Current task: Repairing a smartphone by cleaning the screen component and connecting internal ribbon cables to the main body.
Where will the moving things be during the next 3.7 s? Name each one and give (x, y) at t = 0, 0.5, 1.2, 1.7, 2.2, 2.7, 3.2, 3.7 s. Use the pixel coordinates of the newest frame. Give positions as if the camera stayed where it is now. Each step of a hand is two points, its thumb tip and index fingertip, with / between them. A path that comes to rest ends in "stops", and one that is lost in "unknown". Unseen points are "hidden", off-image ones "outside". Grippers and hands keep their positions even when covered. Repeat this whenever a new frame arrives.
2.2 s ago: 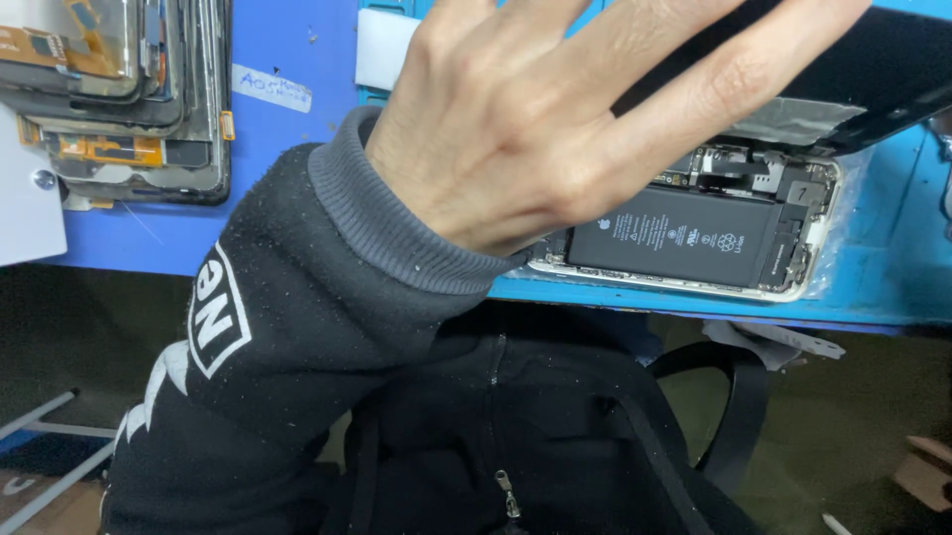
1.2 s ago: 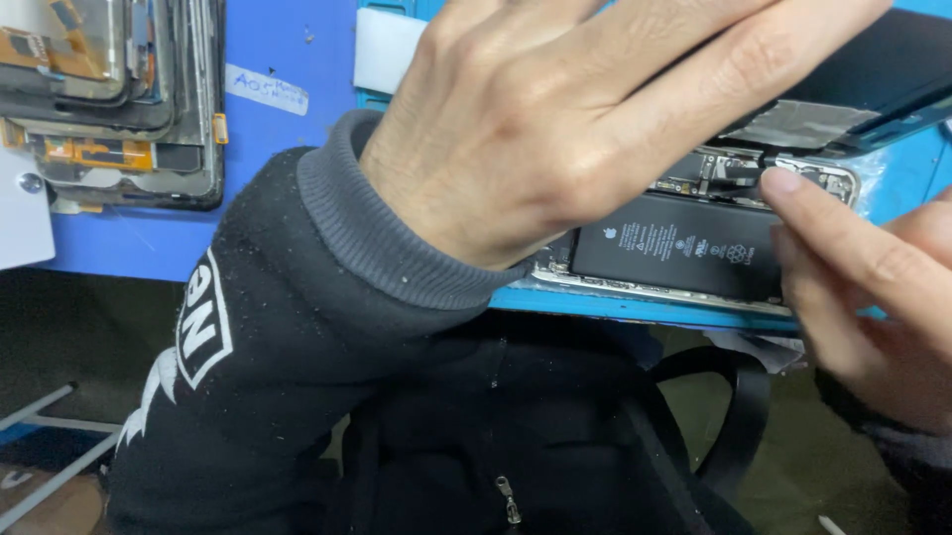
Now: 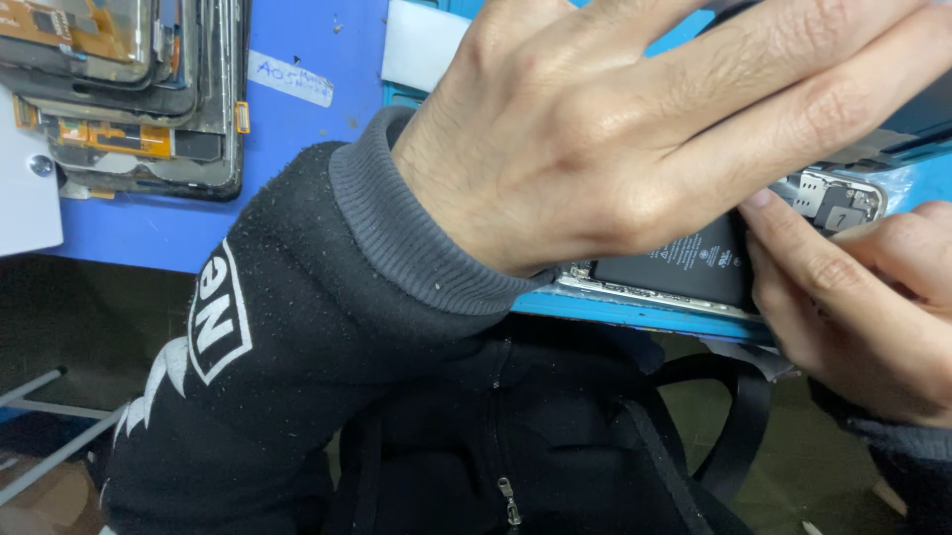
black smartphone display panel: (904, 119) (898, 116) (901, 126) (891, 128) (879, 130) (879, 128) (872, 129) (871, 129)
left hand: (705, 91)/(897, 24) (713, 80)/(932, 12) (711, 77)/(910, 19) (678, 78)/(866, 33) (691, 93)/(864, 36) (663, 91)/(812, 55) (671, 87)/(849, 35) (666, 102)/(835, 45)
right hand: (783, 236)/(756, 200) (775, 234)/(751, 198) (773, 238)/(757, 190) (779, 223)/(770, 181) (776, 224)/(768, 183) (773, 224)/(769, 179) (772, 222)/(759, 173) (769, 215)/(745, 176)

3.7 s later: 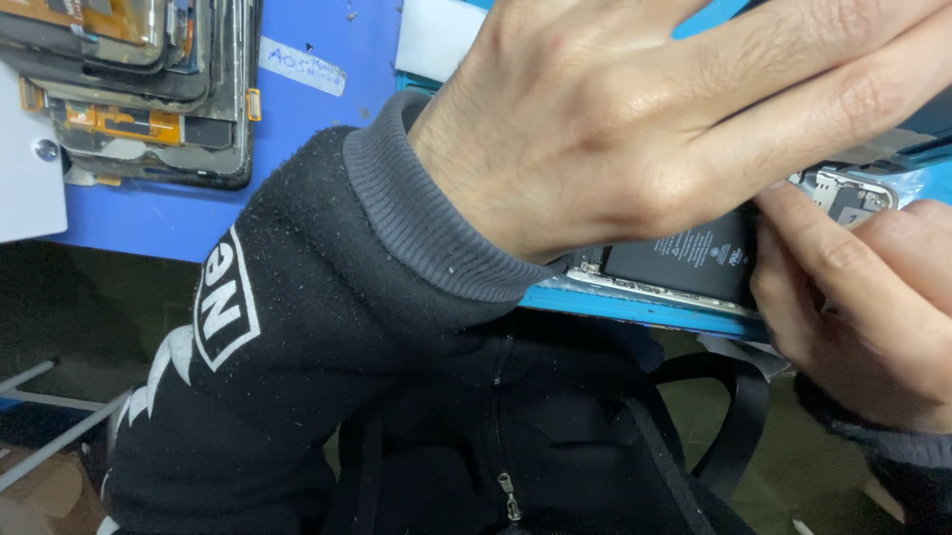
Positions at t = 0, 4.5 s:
black smartphone display panel: (915, 126) (910, 159)
left hand: (699, 94)/(883, 39) (713, 114)/(892, 64)
right hand: (789, 219)/(768, 177) (781, 240)/(768, 197)

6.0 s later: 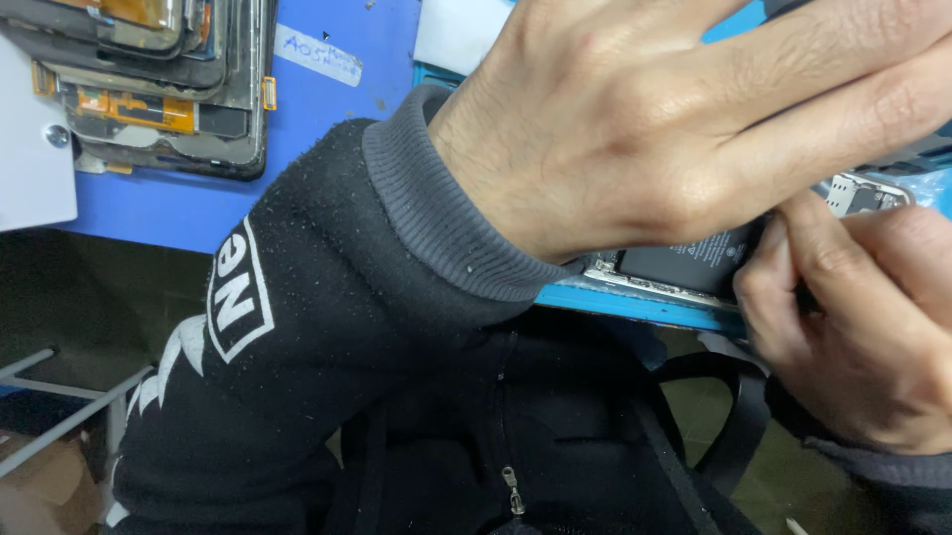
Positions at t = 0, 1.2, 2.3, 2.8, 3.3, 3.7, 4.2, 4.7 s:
black smartphone display panel: (930, 149) (896, 108) (890, 110) (888, 113) (881, 117) (877, 135) (874, 130) (868, 136)
left hand: (457, 27)/outside (707, 82)/(887, 27) (696, 94)/(864, 26) (715, 99)/(878, 34) (711, 102)/(867, 38) (697, 127)/(851, 58) (704, 124)/(858, 46) (707, 112)/(867, 67)
right hand: (796, 244)/(785, 201) (749, 272)/(747, 183) (763, 260)/(747, 180) (754, 260)/(736, 200) (776, 273)/(738, 203) (760, 269)/(739, 200) (757, 276)/(730, 201) outside

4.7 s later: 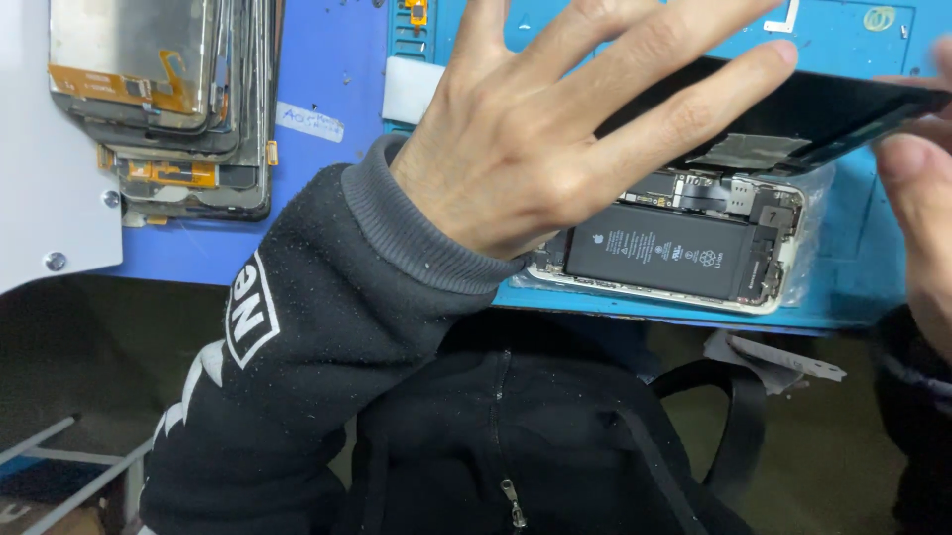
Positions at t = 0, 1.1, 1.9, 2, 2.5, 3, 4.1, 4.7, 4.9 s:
black smartphone display panel: (759, 116) (764, 103) (778, 110) (779, 112) (782, 125) (785, 112) (809, 112) (799, 110) (805, 94)
left hand: (634, 110)/(744, 61) (589, 138)/(676, 33) (567, 110)/(691, 14) (566, 107)/(690, 9) (565, 98)/outside (565, 105)/(690, 1) (587, 108)/outside (602, 129)/(760, 22) (597, 135)/(746, 28)
right hand: (892, 151)/(899, 73) (864, 194)/(889, 124) (725, 254)/(703, 199) (735, 257)/(703, 199) (737, 265)/(709, 211) (736, 268)/(702, 187) (686, 283)/(687, 209) unknown

